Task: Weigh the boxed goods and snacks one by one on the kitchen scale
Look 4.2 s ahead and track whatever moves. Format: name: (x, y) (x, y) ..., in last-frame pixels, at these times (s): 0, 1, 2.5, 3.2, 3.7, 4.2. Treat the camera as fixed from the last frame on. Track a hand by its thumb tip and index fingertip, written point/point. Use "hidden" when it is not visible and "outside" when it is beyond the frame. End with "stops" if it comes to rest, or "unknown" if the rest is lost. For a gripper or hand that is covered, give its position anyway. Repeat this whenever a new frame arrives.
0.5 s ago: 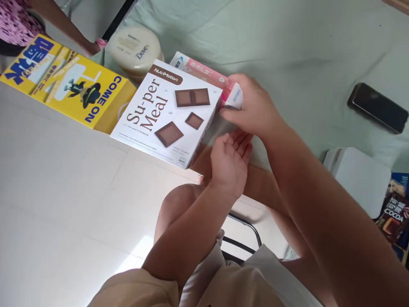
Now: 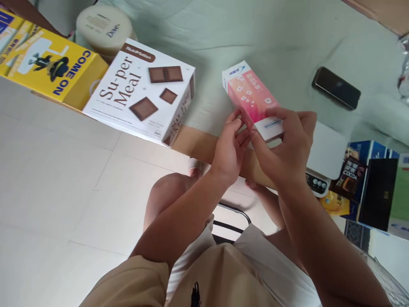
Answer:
pink toothpaste box: (254, 101) (367, 152) outside outside outside hidden
left hand: (239, 118)/(245, 109) (335, 149)/(329, 135) unknown
right hand: (251, 131)/(265, 112) (352, 192)/(360, 180) outside outside unknown

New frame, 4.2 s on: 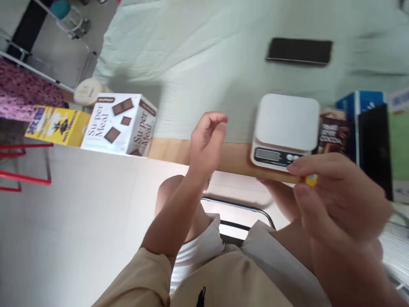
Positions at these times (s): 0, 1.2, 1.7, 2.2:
white Super Meal box: (118, 125) (128, 121) (138, 119) (159, 123)
left hand: (225, 119)/(227, 121) (68, 139)/(73, 133) unknown
right hand: (290, 186)/(293, 177) (156, 114)/(157, 101) (154, 114)/(153, 106) (175, 119)/(189, 121)

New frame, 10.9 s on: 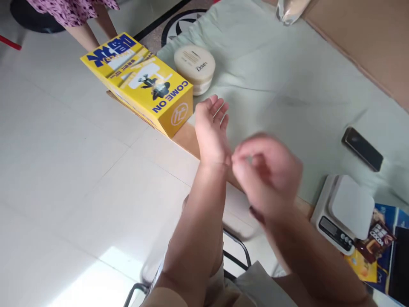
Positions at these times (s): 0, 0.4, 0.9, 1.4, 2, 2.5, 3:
round cream Dove jar: (194, 67) (192, 64) (210, 83) (279, 122) outside outside outside
left hand: (197, 100)/(215, 99) (200, 105)/(216, 102) (213, 107)/(231, 110) (301, 137)/(277, 160) (379, 214)/(378, 198) (390, 211)/(379, 196) (384, 229)/(393, 197)
right hand: (237, 165)/(238, 169) (195, 90)/(184, 49) (206, 101)/(204, 69) (252, 125)/(269, 102) (372, 218)/outside outside (386, 239)/outside

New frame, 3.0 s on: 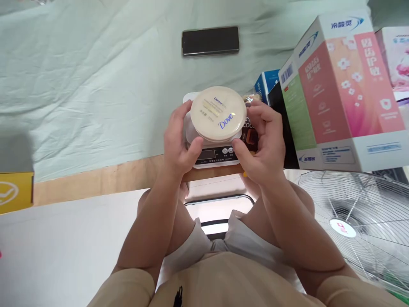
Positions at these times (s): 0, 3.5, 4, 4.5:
round cream Dove jar: (217, 116) (398, 121) (398, 121) hidden
right hand: (232, 143)/(246, 111) (350, 161)/(349, 146) outside/(393, 190) unknown

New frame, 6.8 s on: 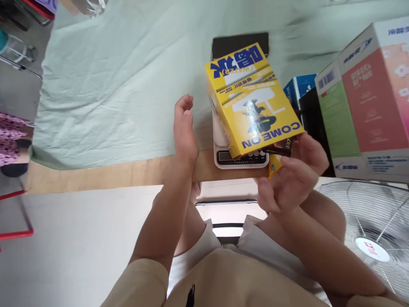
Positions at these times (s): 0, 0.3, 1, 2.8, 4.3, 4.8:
yellow COME ON water box: (254, 101) (254, 101) (248, 101) (178, 91) hidden (310, 14)
left hand: (188, 110)/(190, 97) (188, 98)/(195, 88) (198, 100)/(206, 83) (128, 114)/(175, 99) (181, 79)/(193, 81) (315, 123)/(345, 115)
right hand: (259, 178)/(271, 163) (274, 176)/(297, 180) (264, 171)/(274, 151) (215, 126)/(214, 48) unknown

